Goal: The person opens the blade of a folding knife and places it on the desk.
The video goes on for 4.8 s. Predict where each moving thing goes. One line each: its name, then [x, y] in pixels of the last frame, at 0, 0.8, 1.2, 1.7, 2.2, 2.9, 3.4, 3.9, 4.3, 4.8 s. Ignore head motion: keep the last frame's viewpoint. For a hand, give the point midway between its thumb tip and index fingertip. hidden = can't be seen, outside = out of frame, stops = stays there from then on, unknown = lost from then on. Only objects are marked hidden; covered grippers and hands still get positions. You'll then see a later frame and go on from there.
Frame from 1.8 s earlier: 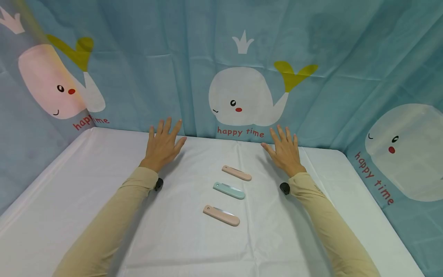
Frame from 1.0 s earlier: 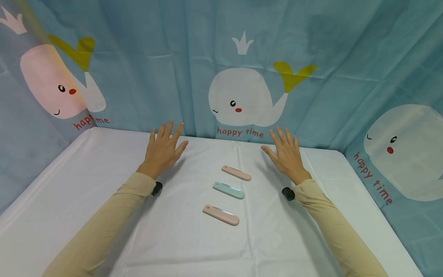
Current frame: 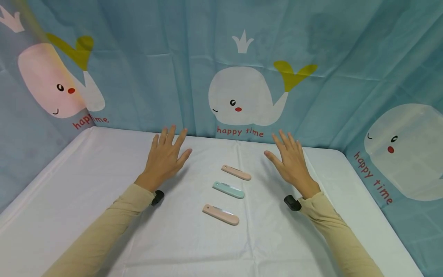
left hand: [182, 140] [186, 150] [188, 158] [192, 167] [195, 178] [202, 196] [204, 205] [202, 212] [204, 210] [207, 207]
right hand: [265, 144] [256, 157] [252, 164] unknown

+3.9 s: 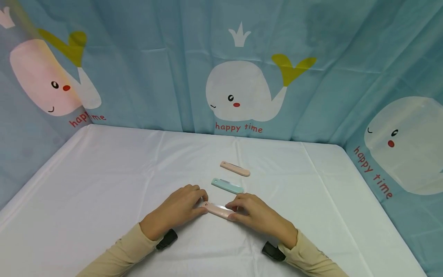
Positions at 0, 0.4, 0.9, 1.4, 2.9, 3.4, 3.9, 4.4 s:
pink folding knife: [220, 211] [220, 210] [222, 210] [224, 215] [226, 198] stops
left hand: [201, 209] [203, 207] [205, 204] [210, 204] [217, 211] [213, 211] stops
right hand: [222, 215] [223, 214] [223, 213] [223, 215] [227, 204] [228, 204] [223, 209] [224, 211]

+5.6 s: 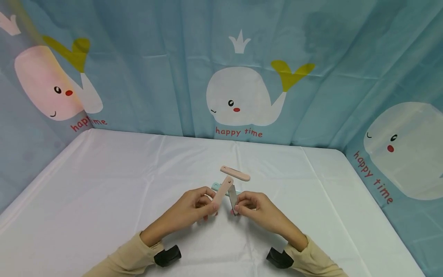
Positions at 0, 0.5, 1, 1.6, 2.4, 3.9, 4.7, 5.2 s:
pink folding knife: [223, 192] [221, 190] [220, 188] [224, 192] [227, 200] [221, 174] [215, 161] [214, 160]
left hand: [214, 205] [214, 204] [210, 203] [208, 203] [209, 207] [198, 177] [192, 163] [192, 163]
right hand: [230, 209] [229, 208] [238, 200] [246, 192] [247, 191] [244, 171] [239, 159] [236, 159]

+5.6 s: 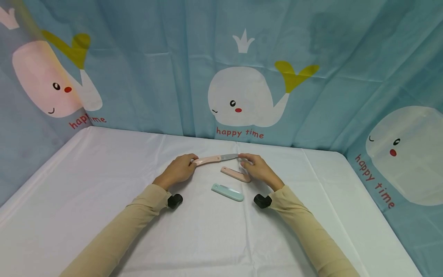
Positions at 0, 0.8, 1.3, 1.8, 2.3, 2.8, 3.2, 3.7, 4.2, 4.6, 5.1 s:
pink folding knife: [235, 175] [235, 175] [235, 175] [236, 175] [236, 176] [236, 176] [234, 179] [234, 186] [232, 195] stops
left hand: [192, 161] [199, 162] [210, 165] [217, 168] [217, 171] [217, 171] [214, 174] [213, 182] [211, 189] [210, 190] [213, 186]
right hand: [235, 159] [240, 163] [246, 171] [244, 177] [244, 179] [243, 179] [242, 183] [242, 191] [240, 203] [238, 208] [236, 206]

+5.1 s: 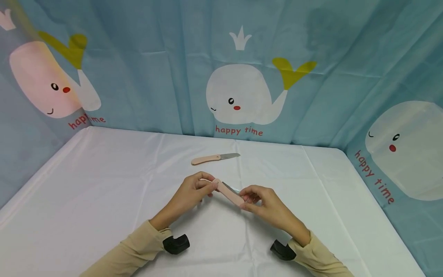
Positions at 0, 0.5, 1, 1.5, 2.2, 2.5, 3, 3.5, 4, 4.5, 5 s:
pink folding knife: [230, 195] [233, 203] [231, 204] [231, 202] [231, 200] [230, 198] [232, 196] [231, 193] [228, 190] [226, 186] [227, 182]
left hand: [212, 184] [219, 192] [222, 197] [228, 209] [225, 208] [225, 206] [227, 209] [225, 209] [219, 207] [217, 202] [218, 195]
right hand: [235, 204] [232, 203] [231, 206] [232, 206] [235, 205] [232, 207] [234, 206] [236, 204] [242, 200] [241, 197] [240, 196]

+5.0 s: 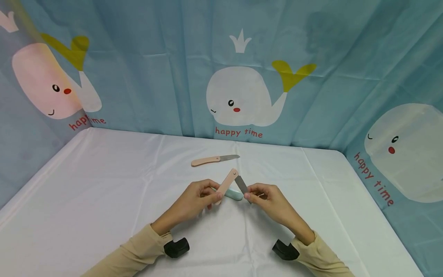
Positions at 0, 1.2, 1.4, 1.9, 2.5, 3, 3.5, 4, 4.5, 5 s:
pink folding knife: [227, 183] [228, 191] [229, 193] [230, 197] [228, 195] [226, 191] [222, 179] [219, 173] [218, 169] [218, 170]
left hand: [218, 196] [210, 203] [210, 203] [210, 204] [208, 201] [202, 195] [196, 183] [194, 177] stops
right hand: [240, 197] [250, 192] [251, 191] [251, 190] [251, 191] [250, 189] [244, 177] [239, 169] [237, 165] [237, 164]

